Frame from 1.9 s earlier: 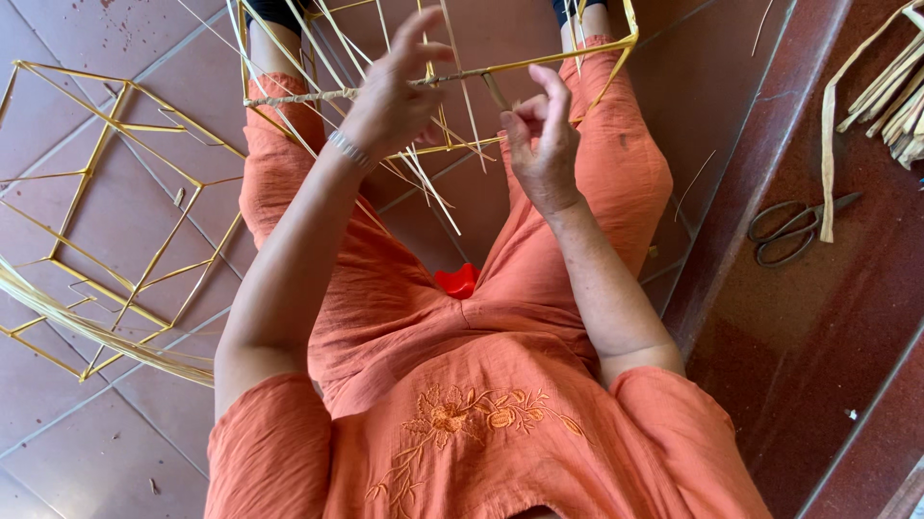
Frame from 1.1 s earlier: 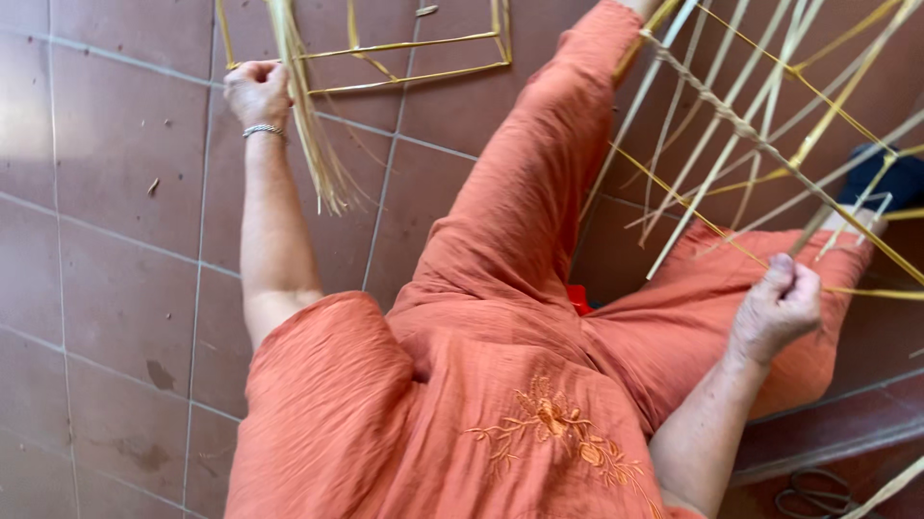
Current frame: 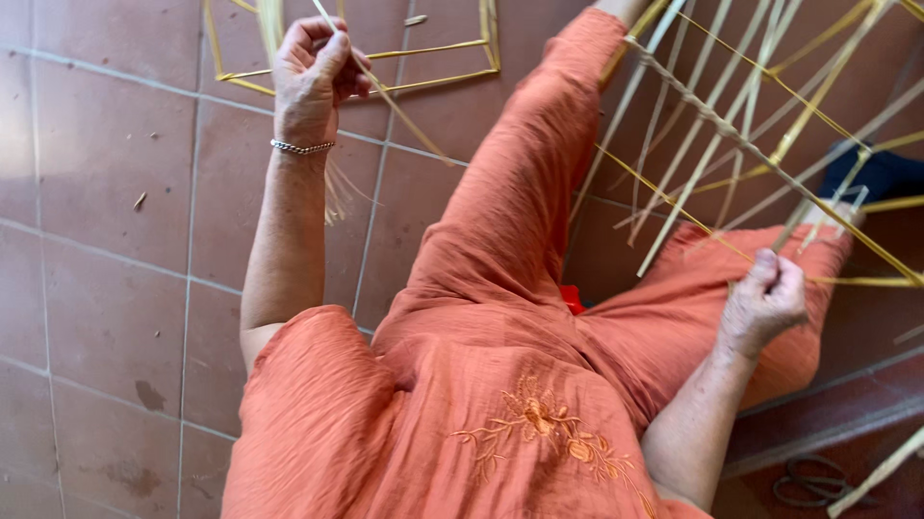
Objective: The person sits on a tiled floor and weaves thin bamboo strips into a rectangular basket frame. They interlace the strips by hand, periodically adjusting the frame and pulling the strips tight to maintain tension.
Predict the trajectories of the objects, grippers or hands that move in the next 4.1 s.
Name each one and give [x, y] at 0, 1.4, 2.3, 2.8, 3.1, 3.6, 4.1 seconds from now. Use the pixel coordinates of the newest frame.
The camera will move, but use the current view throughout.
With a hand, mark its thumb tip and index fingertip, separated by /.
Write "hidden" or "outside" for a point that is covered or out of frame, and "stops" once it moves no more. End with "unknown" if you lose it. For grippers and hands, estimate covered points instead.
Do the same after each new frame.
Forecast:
yellow wire basket frame with bamboo spokes: [780, 144] [670, 161] [702, 171] [683, 140] [680, 134] [681, 146] [680, 145]
flat tan wrapping strip: [787, 234] [669, 249] [757, 258] [784, 188] [764, 153] [685, 215] [641, 247]
thin bamboo strip: [368, 75] [655, 202] [671, 215] [706, 185] [701, 182] [707, 168] [704, 158]
left hand: [342, 31]/[338, 25] [703, 162]/[689, 162] [718, 180]/[726, 180] [708, 190]/[721, 184] [700, 188]/[714, 182] [696, 182]/[701, 179] [684, 178]/[711, 169]
right hand: [768, 251]/[766, 255] [673, 248]/[670, 241] [766, 257]/[756, 255] [919, 217]/[861, 166] [858, 277]/[790, 229] [672, 215]/[679, 221] [668, 214]/[661, 212]

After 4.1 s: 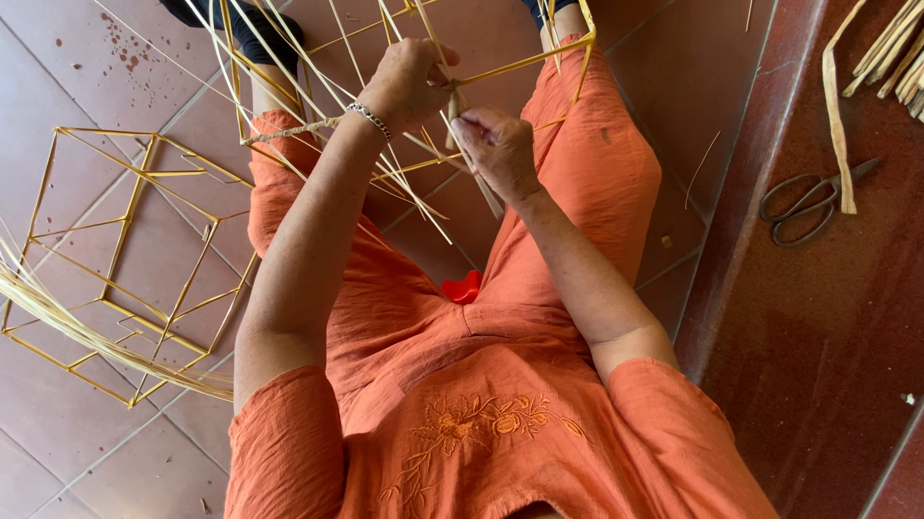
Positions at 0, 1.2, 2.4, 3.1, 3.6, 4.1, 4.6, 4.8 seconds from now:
yellow wire basket frame with bamboo spokes: [401, 79] [403, 67] [409, 72] [401, 102] stops
flat tan wrapping strip: [474, 161] [498, 56] [511, 87] [507, 139] [512, 176] [509, 175] [512, 148] [515, 145]
thin bamboo strip: [442, 61] [458, 50] [473, 52] [453, 99] stops
left hand: [447, 88]/[455, 60] [465, 84]/[468, 68] [474, 89]/[481, 85] [500, 157]/[506, 157] [491, 152]/[501, 157] [490, 147]/[494, 152] [475, 149]/[477, 154] [453, 151]/[451, 151]
right hand: [457, 123]/[455, 127] [487, 23]/outside [510, 87]/[515, 78] [521, 167]/[523, 156] [510, 150]/[510, 144] [507, 147]/[506, 145] [524, 134]/[517, 137] [543, 112]/[539, 125]

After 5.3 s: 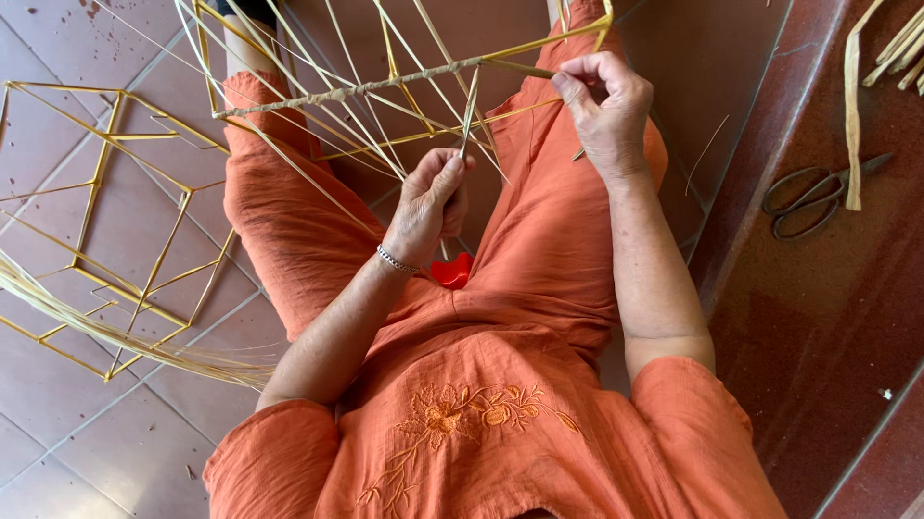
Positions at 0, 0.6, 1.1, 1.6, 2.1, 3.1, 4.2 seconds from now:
yellow wire basket frame with bamboo spokes: [404, 72] [404, 72] [412, 21] outside outside [362, 96] [332, 116]
flat tan wrapping strip: [556, 78] [516, 112] [569, 60] [606, 16] [609, 10] [536, 128] [487, 134]
flat pale wrapping strip: [466, 137] [531, 155] [551, 34] outside outside [587, 125] [579, 111]
thin bamboo strip: hidden hidden hidden hidden [151, 291] [219, 76] [422, 116]
left hand: [457, 159]/[468, 165] [541, 182]/[539, 171] [192, 227]/[195, 220] [137, 304]/[135, 307] [161, 280]/[153, 287] [157, 84]/[141, 77] [418, 34]/[419, 51]
right hand: [554, 75]/[562, 76] [512, 93]/[513, 92] [561, 45]/[565, 30] outside outside [535, 112]/[538, 106] [493, 99]/[496, 97]

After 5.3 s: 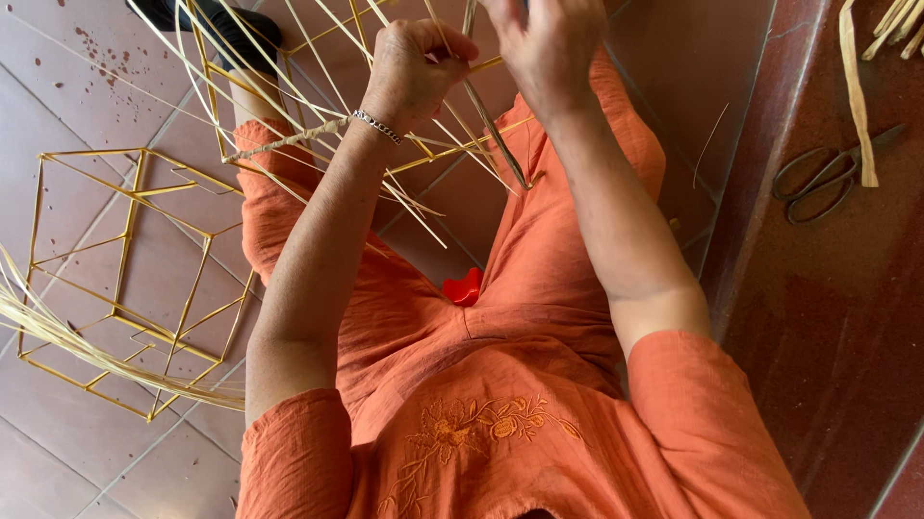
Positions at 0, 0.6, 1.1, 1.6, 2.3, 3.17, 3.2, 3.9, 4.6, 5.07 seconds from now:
yellow wire basket frame with bamboo spokes: [383, 79] [380, 80] [380, 74] [380, 75] [388, 77] [392, 73] [393, 72] stops
flat tan wrapping strip: [495, 133] hidden hidden hidden [511, 138] [499, 151] [498, 149] [499, 149] [500, 148] [474, 105]
flat pale wrapping strip: hidden [476, 92] [458, 94] [458, 87] [488, 97] hidden hidden [520, 121] [526, 85] [510, 67]
thin bamboo strip: [445, 46] [435, 37] [432, 33] [433, 34] [446, 43] [469, 35] [469, 33] [454, 31] [468, 31] [464, 45]
left hand: [461, 64]/[468, 51] [453, 63]/[453, 54] [450, 64]/[450, 57] [443, 72]/[447, 49] [451, 65]/[466, 30] [468, 73]/[474, 54] [468, 72]/[474, 55] [477, 65]/[470, 30] [480, 57]/[487, 50] [368, 67]/[366, 20]

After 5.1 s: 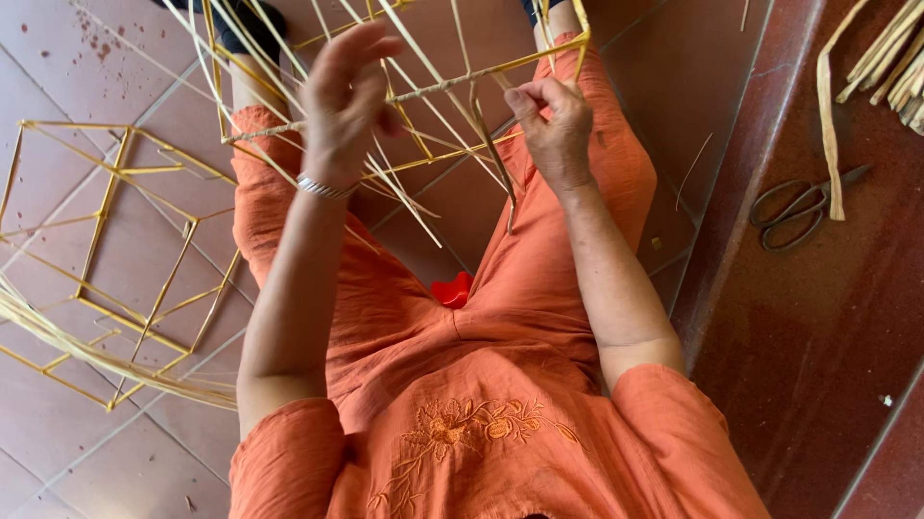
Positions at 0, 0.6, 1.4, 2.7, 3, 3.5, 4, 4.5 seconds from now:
yellow wire basket frame with bamboo spokes: [401, 79] [489, 16] outside [441, 34] outside outside outside outside
flat pale wrapping strip: [508, 87] [593, 22] outside [539, 54] [571, 31] [597, 24] [594, 24] [586, 28]
thin bamboo strips, small bunch: hidden hidden hidden hidden hidden [141, 347] [167, 335] [162, 339]
left hand: [372, 73]/[374, 28] [140, 332]/[124, 328] [185, 305]/[182, 310] [17, 215]/[64, 231] [25, 379]/[27, 371] [140, 328]/[134, 337] [122, 325]/[116, 325] [119, 329]/[130, 325]
right hand: [506, 91]/[515, 98] [586, 21]/[595, 15] outside [535, 50]/[540, 52] [556, 10]/[560, 10] outside outside outside

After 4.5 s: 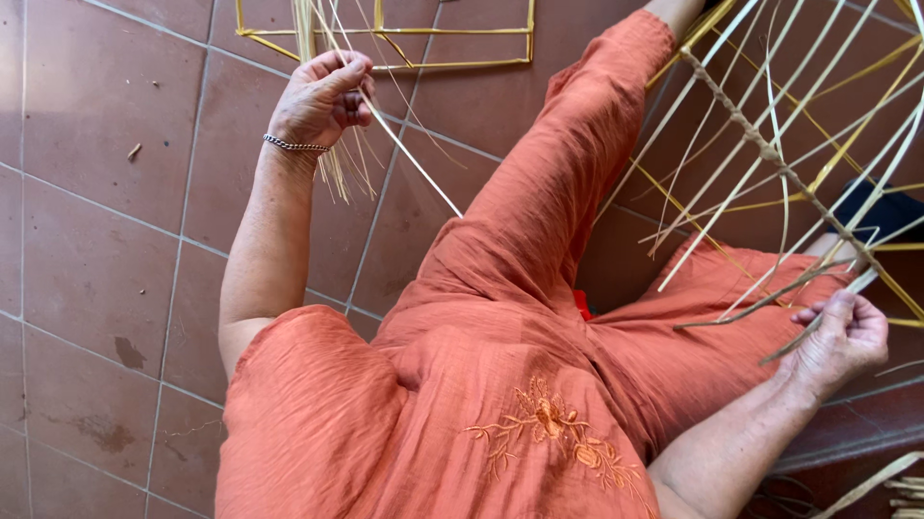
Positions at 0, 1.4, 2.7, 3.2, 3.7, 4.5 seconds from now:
yellow wire basket frame with bamboo spokes: [794, 151] [759, 201] [757, 195] [739, 181] [740, 198] [769, 205]
flat tan wrapping strip: [765, 300] [765, 300] [765, 300] [765, 300] [765, 300] [706, 305]
flat pale wrapping strip: [823, 317] [782, 323] [770, 313] [761, 295] [776, 304] [845, 306]
thin bamboo strips, small bunch: [368, 104] [667, 159] [867, 122] [783, 238] [746, 262] [807, 258]
left hand: [359, 60]/[364, 65] [672, 169]/[685, 166] [848, 121]/[866, 124] [837, 199]/[820, 208] [836, 237]/[803, 238] [810, 270]/[820, 252]
right hand: [845, 289]/[846, 294] [769, 318]/[791, 305] [784, 317]/[789, 306] [770, 300]/[759, 300] [788, 313]/[766, 314] [887, 301]/[861, 286]

